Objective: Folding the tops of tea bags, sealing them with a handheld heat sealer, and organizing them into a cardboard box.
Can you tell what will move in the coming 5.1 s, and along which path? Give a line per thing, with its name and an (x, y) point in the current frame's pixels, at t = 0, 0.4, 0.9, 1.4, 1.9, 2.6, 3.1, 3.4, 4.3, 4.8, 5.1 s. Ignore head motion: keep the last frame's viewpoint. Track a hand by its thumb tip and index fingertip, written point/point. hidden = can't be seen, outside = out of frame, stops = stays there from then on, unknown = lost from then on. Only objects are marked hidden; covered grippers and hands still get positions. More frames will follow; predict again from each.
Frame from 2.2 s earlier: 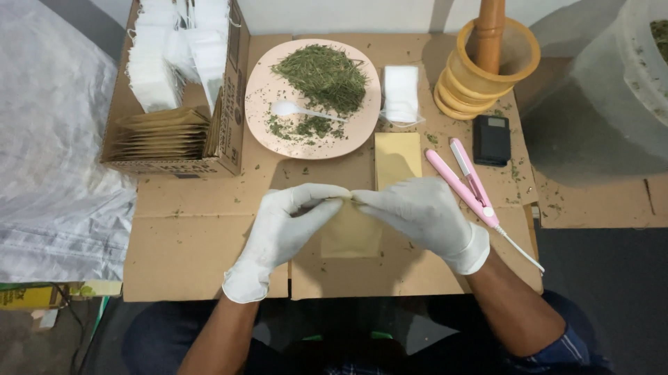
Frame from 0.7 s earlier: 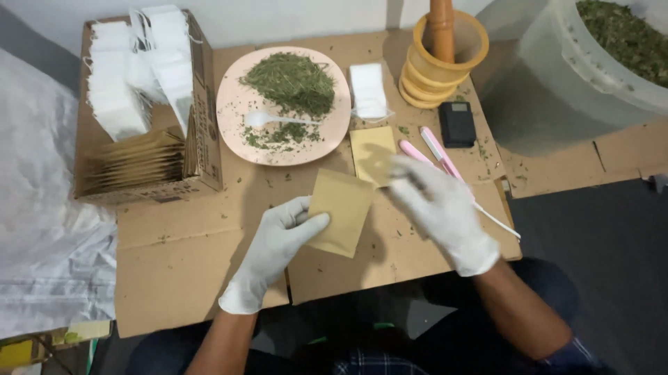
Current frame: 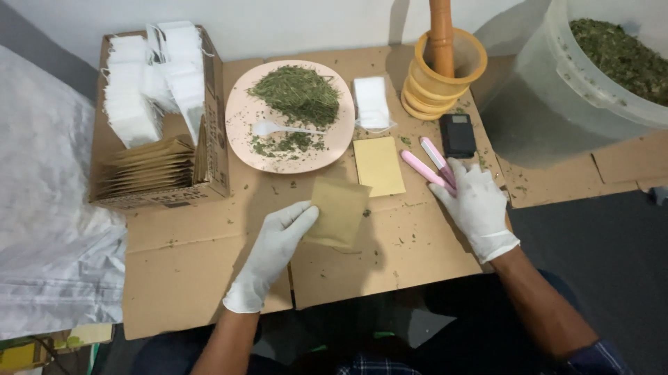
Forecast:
brown kraft paper pouch: (337, 213) (337, 212) (346, 220) (344, 220) (337, 227) (329, 232) (328, 231) (327, 231) (326, 228) stops
pink handheld heat sealer: (438, 175) (427, 181) (372, 198) (365, 196) (346, 211) (336, 217) (334, 216) (333, 215) (330, 213) (330, 205) (330, 204)
left hand: (317, 210)/(331, 201) (323, 207)/(331, 199) (324, 215)/(331, 207) (324, 214)/(337, 206) (334, 231)/(324, 180) (328, 229)/(327, 199) (328, 228)/(325, 197) (326, 226)/(325, 196) (325, 223)/(323, 196) (319, 216)/(315, 188) (318, 216)/(314, 186)
right hand: (432, 190)/(449, 164) (420, 203)/(425, 160) (375, 217)/(372, 184) (370, 209)/(365, 186) (362, 222)/(351, 200) (353, 226)/(346, 207) (351, 225)/(343, 203) (350, 222)/(342, 202) (347, 222)/(339, 201) (346, 211)/(338, 194) (343, 211)/(336, 194)

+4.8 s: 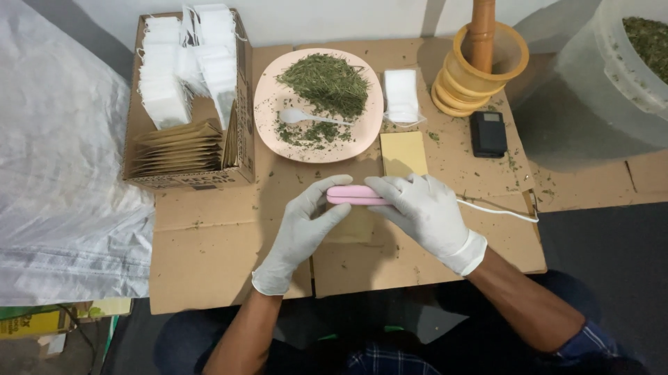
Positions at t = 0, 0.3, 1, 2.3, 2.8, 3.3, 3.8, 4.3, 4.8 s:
brown kraft paper pouch: (352, 221) (350, 221) (353, 210) (360, 209) (356, 205) stops
pink handheld heat sealer: (371, 196) (370, 195) (376, 188) (392, 202) (389, 191) (388, 182) (385, 180) stops
left hand: (350, 207)/(347, 179) (349, 207)/(345, 177) (340, 199)/(341, 179) (341, 198)/(349, 194) (340, 196)/(348, 192) (340, 193)/(348, 185) stops
right hand: (376, 204)/(370, 186) (373, 203)/(368, 186) (371, 200)/(371, 175) (391, 201)/(376, 189) (390, 194)/(378, 179) (384, 191)/(377, 166) (379, 193)/(377, 166) (380, 188)/(377, 162) (380, 184)/(375, 160)

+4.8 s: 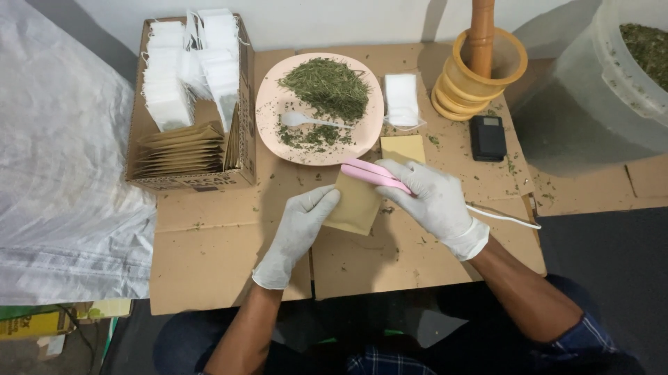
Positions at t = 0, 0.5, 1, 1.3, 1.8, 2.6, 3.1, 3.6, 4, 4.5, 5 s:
brown kraft paper pouch: (355, 202) (355, 202) (356, 200) (356, 201) (358, 202) (323, 187) (172, 119) (213, 114) (221, 118) (228, 118) (220, 137)
pink handheld heat sealer: (382, 178) (383, 176) (388, 178) (390, 184) (401, 184) (498, 172) (481, 171) (488, 175) (496, 174) (497, 179) (496, 182)
left hand: (340, 192)/(348, 184) (341, 191)/(348, 182) (335, 190)/(342, 182) (336, 192)/(342, 183) (339, 193)/(346, 181) (305, 189)/(304, 176) (141, 120)/(146, 146) (197, 104)/(195, 92) (206, 107)/(207, 97) (221, 114)/(220, 112) (196, 101)/(207, 90)
right hand: (381, 186)/(376, 161) (383, 185)/(378, 163) (382, 188)/(377, 162) (383, 191)/(372, 169) (382, 190)/(378, 162) (433, 166)/(458, 119) (459, 175)/(480, 157) (453, 184)/(474, 156) (454, 184)/(471, 154) (455, 184)/(470, 153) (457, 183)/(470, 159)

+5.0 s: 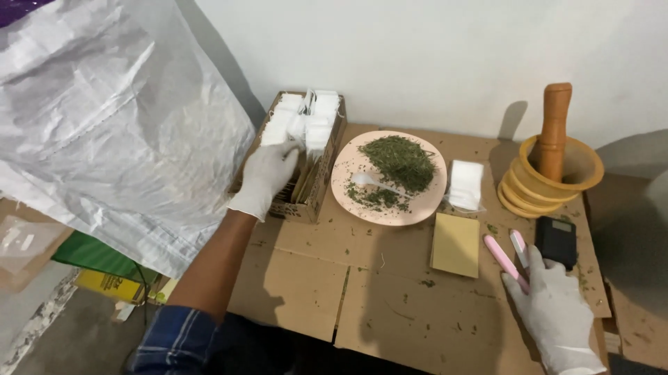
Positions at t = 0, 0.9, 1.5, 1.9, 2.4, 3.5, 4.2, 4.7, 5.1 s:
white filled tea bag: hidden hidden hidden hidden hidden hidden (283, 144) (366, 207) (423, 252)
left hand: (292, 150)/(302, 145) (298, 157)/(284, 176) (294, 224)/(297, 214) (325, 231)/(322, 245) (269, 127)/(257, 137) (274, 146)/(274, 146) (268, 139)/(270, 137) (360, 199)/(360, 197) (418, 250)/(421, 244)
right hand: (506, 277)/(525, 256) (513, 273)/(538, 253) (387, 241)/(389, 209) (412, 274)/(407, 269) (408, 282)/(401, 273) (407, 284)/(401, 274) (408, 284)/(402, 275) (451, 233)/(440, 212) (439, 248)/(422, 242)

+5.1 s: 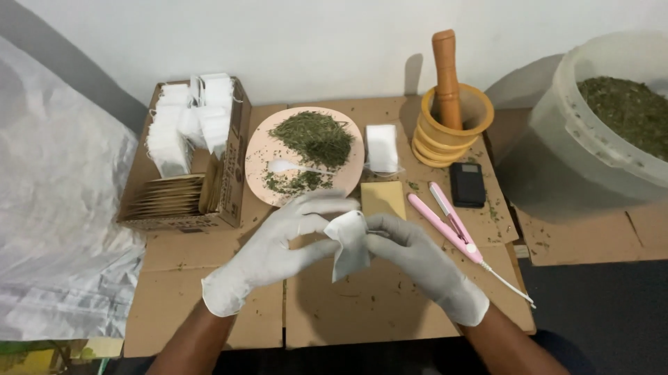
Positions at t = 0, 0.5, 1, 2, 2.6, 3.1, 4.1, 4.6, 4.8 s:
pink handheld heat sealer: (448, 224) (448, 224) (448, 224) (448, 224) (448, 224) (453, 229) (380, 262) (372, 264) (371, 264)
white filled tea bag: (349, 244) (367, 251) (377, 246) (359, 252) (335, 238) (326, 238) (341, 258) (350, 258) (351, 259)
left hand: (341, 245)/(343, 239) (367, 258)/(363, 245) (371, 268)/(368, 261) (329, 242)/(339, 231) (319, 234)/(327, 223) (307, 234)/(312, 221) (319, 254)/(333, 232) (328, 252)/(341, 236) (331, 253)/(344, 239)
right hand: (364, 235)/(349, 231) (361, 266)/(370, 234) (373, 247)/(367, 242) (367, 246)/(365, 244) (419, 225)/(430, 206) (442, 250)/(467, 229) (383, 284)/(378, 247) (378, 283)/(374, 251) (376, 281)/(373, 252)

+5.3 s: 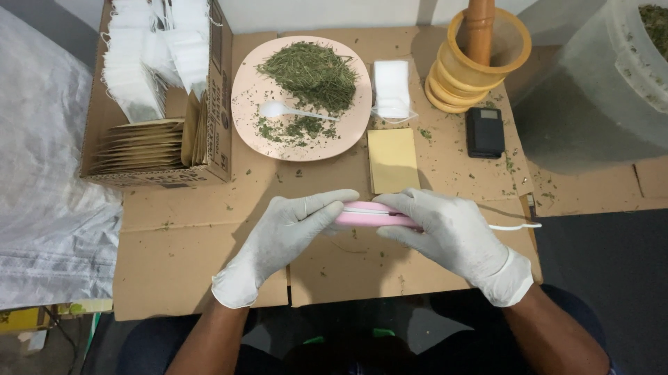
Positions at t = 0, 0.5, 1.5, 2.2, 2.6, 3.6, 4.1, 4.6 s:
pink handheld heat sealer: (379, 216) (378, 218) (374, 224) (376, 223) (377, 221) (389, 206) (389, 197) (388, 197)
white filled tea bag: (357, 213) (355, 217) (351, 218) (357, 232) (358, 231) (358, 211) (362, 205) (362, 206)
left hand: (338, 206)/(353, 190) (336, 203)/(348, 196) (352, 239)/(352, 207) (347, 229)/(349, 211) (347, 229)/(351, 209) (357, 223)/(357, 206) (358, 208)/(361, 199) (359, 208)/(359, 206)
right hand: (385, 231)/(379, 203) (385, 231)/(375, 204) (381, 237)/(373, 209) (382, 232)/(377, 208) (381, 234)/(379, 210) (392, 221)/(387, 198) (396, 201)/(383, 208) (393, 200)/(379, 206)

